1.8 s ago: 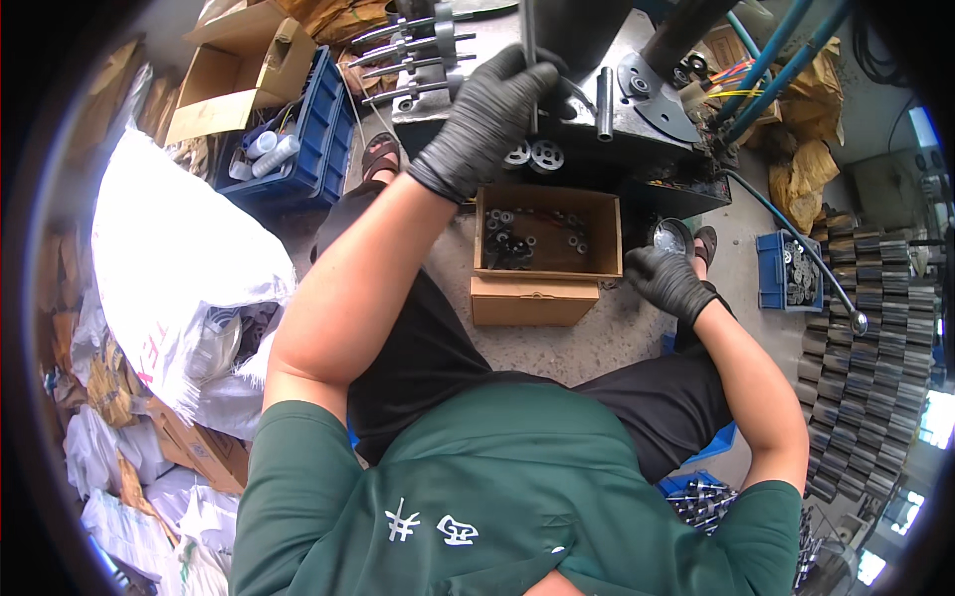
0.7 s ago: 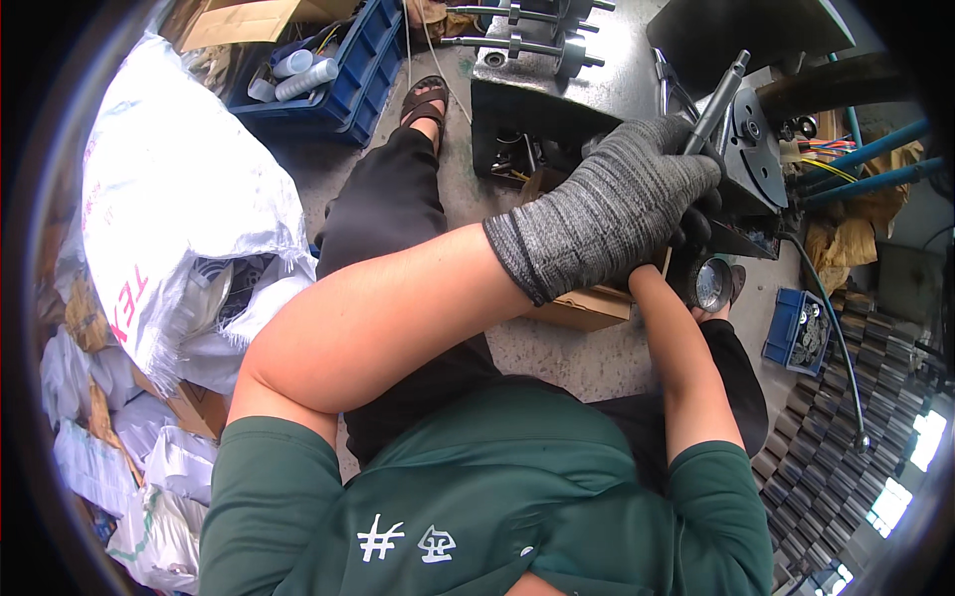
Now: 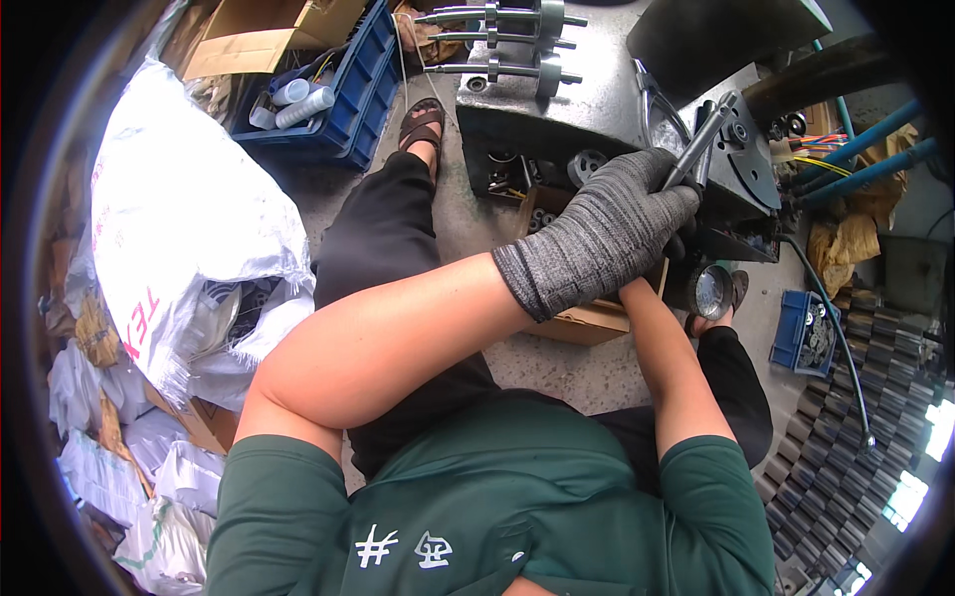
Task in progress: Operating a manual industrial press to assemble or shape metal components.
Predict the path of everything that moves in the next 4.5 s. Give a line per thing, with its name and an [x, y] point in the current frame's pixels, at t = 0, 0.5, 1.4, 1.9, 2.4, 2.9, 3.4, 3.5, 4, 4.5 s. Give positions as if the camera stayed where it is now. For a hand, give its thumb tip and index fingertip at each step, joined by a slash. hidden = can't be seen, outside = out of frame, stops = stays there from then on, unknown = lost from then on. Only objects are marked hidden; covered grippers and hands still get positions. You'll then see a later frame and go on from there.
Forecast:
slender steel shaft: [683, 167] [731, 208] [728, 270] [719, 275] [708, 267] [717, 236] [763, 186] [758, 207] [641, 217] [630, 217]
small steel collar: hidden hidden [749, 252] [745, 263] [712, 260] [741, 229] hidden hidden hidden hidden
left hand: [692, 199]/[691, 197] [714, 257]/[725, 228] [713, 293]/[707, 289] [705, 298]/[696, 286] [691, 290]/[694, 270] [672, 253]/[658, 235] [604, 186]/[575, 179] [608, 178]/[577, 164] [594, 179]/[565, 156] [592, 160]/[575, 155]
right hand: [579, 251]/[583, 233] [685, 267]/[685, 248] [766, 257]/[758, 239] [763, 267]/[742, 241] [729, 263]/[706, 241] [756, 222]/[737, 210] [779, 175]/[765, 168] [783, 195]/[767, 189] [640, 236]/[647, 214] [622, 221]/[623, 202]

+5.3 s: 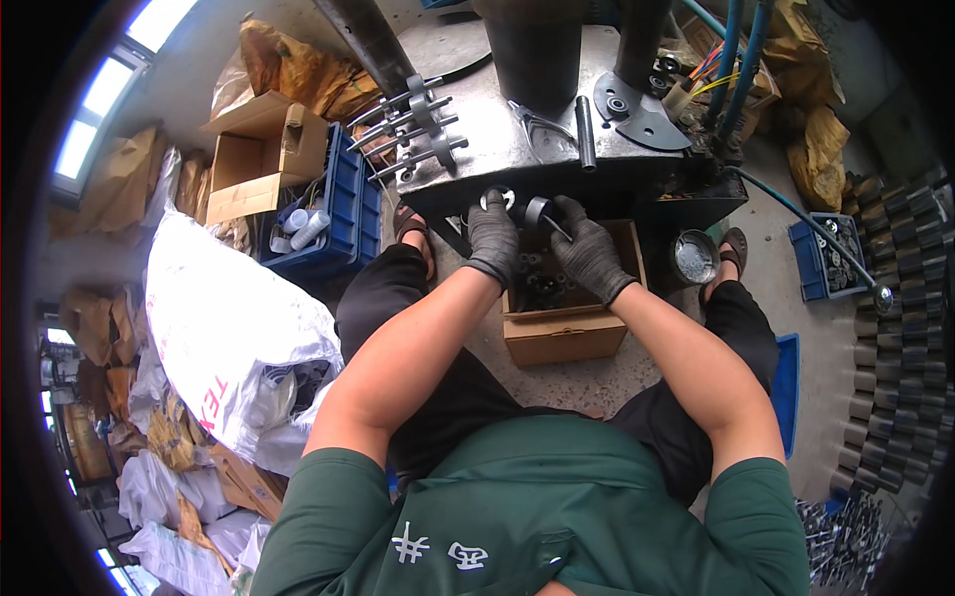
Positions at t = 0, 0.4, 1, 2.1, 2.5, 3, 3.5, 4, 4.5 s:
slender steel shaft: [560, 229] [554, 229] hidden [614, 215] [618, 194] [625, 193] [605, 202] [532, 105] outside
small steel collar: hidden hidden hidden [612, 203] [615, 182] [623, 181] [605, 187] [549, 46] outside
round perforated metal disc: [536, 213] [540, 217] [592, 226] [716, 110] outside outside stops
dark steel tube: [585, 131] [585, 131] [585, 131] [591, 134] [598, 130] [604, 130] [598, 114] [452, 119] outside
press lever with ball knob: [816, 225] [816, 225] [816, 225] [816, 225] [816, 225] [816, 225] [796, 209] [808, 203] [802, 130]
left hand: [496, 189]/[493, 200] [525, 198]/[500, 199] [560, 225]/[555, 206] [625, 236]/[628, 234] [629, 211]/[631, 212] [635, 213]/[634, 211] [614, 228]/[613, 212] [545, 107]/[513, 42] outside
right hand: [556, 235]/[561, 201] [553, 235]/[553, 199] [573, 238]/[596, 206] [727, 127]/[722, 89] outside outside [835, 191]/[815, 173] [861, 212]/[861, 193] [826, 28]/[838, 26]

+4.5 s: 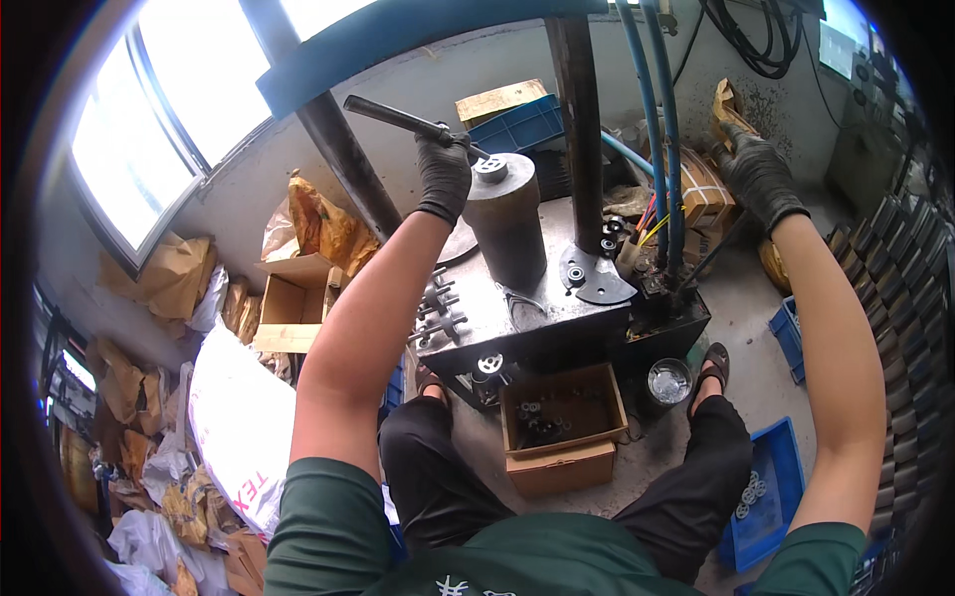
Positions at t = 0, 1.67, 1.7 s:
slender steel shaft: [464, 145] [484, 129] [484, 128]
small steel collar: [451, 139] [480, 115] [479, 113]
dark steel tube: [392, 116] [467, 66] [466, 65]
press lever with ball knob: [722, 243] [710, 339] [712, 341]
left hand: [464, 131]/[441, 123] [495, 135]/[493, 137] [495, 135]/[493, 137]
right hand: [712, 141]/[729, 126] [734, 406]/[736, 391] [736, 411]/[737, 397]

